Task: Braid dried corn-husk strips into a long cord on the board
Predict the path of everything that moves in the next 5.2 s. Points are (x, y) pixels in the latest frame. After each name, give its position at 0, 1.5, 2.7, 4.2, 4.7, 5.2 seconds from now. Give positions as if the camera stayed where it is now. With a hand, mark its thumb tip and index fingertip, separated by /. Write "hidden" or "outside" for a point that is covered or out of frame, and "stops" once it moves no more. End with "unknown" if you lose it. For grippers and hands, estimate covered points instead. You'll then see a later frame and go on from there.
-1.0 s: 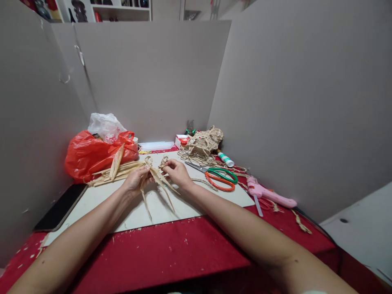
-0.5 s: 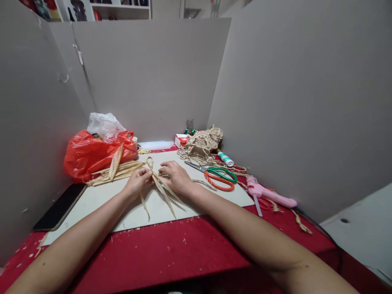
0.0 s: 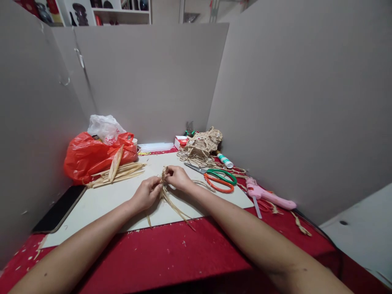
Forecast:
braided corn-husk cord with loose ends: (164, 178) (166, 174) (143, 147) (118, 134) (113, 130) (128, 143)
left hand: (162, 185)/(165, 187) (156, 183)/(160, 184) (129, 149)/(129, 151) (76, 129)/(81, 120) (50, 125)/(56, 113) unknown
right hand: (166, 177)/(164, 177) (192, 153)/(193, 151) (180, 141)/(182, 149) (190, 160)/(187, 160) (184, 143)/(188, 138) unknown

